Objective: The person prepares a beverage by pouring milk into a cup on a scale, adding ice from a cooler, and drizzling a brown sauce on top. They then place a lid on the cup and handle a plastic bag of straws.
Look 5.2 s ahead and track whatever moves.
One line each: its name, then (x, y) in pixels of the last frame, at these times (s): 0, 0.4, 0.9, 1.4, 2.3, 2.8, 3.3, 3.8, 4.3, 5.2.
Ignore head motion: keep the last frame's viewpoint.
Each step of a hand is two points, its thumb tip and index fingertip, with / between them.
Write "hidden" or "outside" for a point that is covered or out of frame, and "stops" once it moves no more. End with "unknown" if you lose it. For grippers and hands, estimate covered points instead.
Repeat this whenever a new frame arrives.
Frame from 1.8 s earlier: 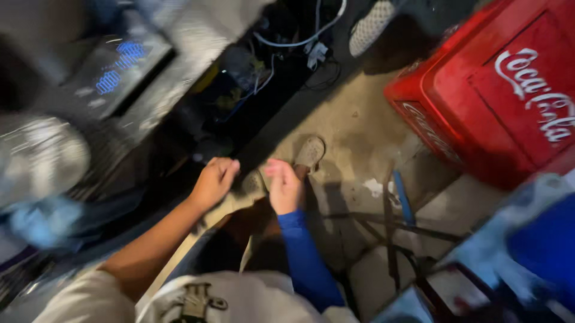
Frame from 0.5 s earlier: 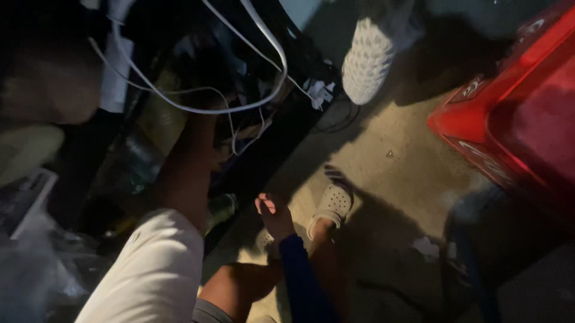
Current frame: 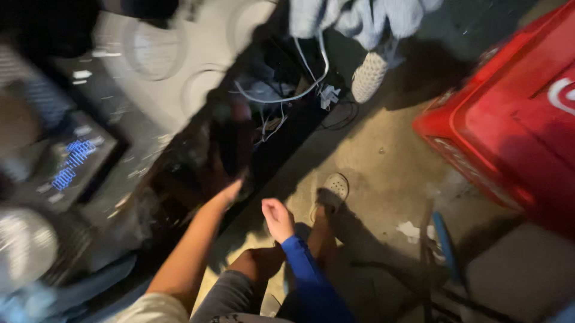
red and white biscuit pack in clear wrap: (239, 115) (224, 241) outside outside outside (217, 309) (188, 310) (209, 261) outside outside
black plastic bag: (230, 148) (199, 285) outside outside outside outside (241, 191) hidden hidden hidden
left hand: (248, 173)/(216, 149) (215, 318)/(190, 262) outside outside outside/(190, 284) (199, 274)/(235, 269) (173, 272)/(188, 265) (212, 260)/(210, 200) outside outside
right hand: (264, 203)/(264, 199) (216, 269)/(223, 249) outside outside outside outside/(267, 311) (239, 181)/(259, 165) (228, 207)/(223, 197) outside outside

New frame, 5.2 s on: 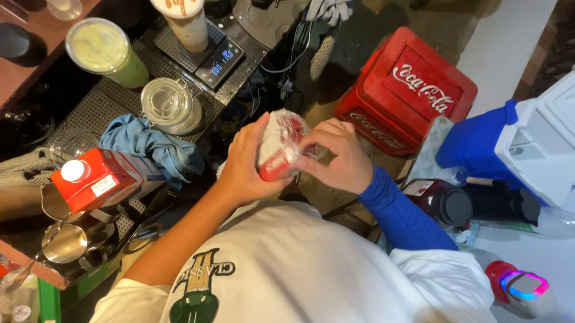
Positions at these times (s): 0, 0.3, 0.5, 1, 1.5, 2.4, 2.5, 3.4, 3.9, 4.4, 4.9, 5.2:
red and white biscuit pack in clear wrap: (278, 148) (287, 149) (287, 155) (278, 156) (275, 166) (289, 114) (289, 108) (331, 91) (312, 88) (356, 42) (336, 39) (319, 18)
left hand: (286, 179)/(264, 115) (297, 184)/(256, 117) (282, 155)/(287, 120) (283, 142)/(278, 133) (277, 145)/(282, 140) (278, 95)/(275, 101) (280, 91)/(275, 96) (299, 72)/(326, 68) (279, 62)/(312, 53) (311, 33)/(350, 37) (299, 35)/(326, 23) (287, 17)/outside
right hand: (299, 164)/(310, 154) (313, 144)/(317, 146) (331, 112)/(335, 114) (318, 129)/(313, 98) (329, 129)/(329, 123) (310, 162)/(319, 131) (312, 169)/(312, 148) (421, 159)/(442, 136) (410, 186)/(411, 179) (375, 159)/(385, 158) (376, 153)/(386, 154) (417, 143)/(424, 140)

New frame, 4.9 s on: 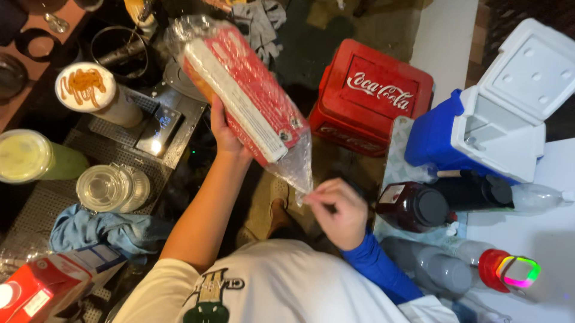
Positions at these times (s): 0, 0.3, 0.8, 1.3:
red and white biscuit pack in clear wrap: (244, 94) (226, 76) (231, 97) (255, 142)
left hand: (211, 96)/(240, 75) (190, 86)/(223, 58) (198, 110)/(228, 87) (223, 145)/(255, 129)
right hand: (311, 193)/(320, 194) (335, 186)/(342, 179) (328, 138)/(330, 147) (307, 144)/(312, 148)

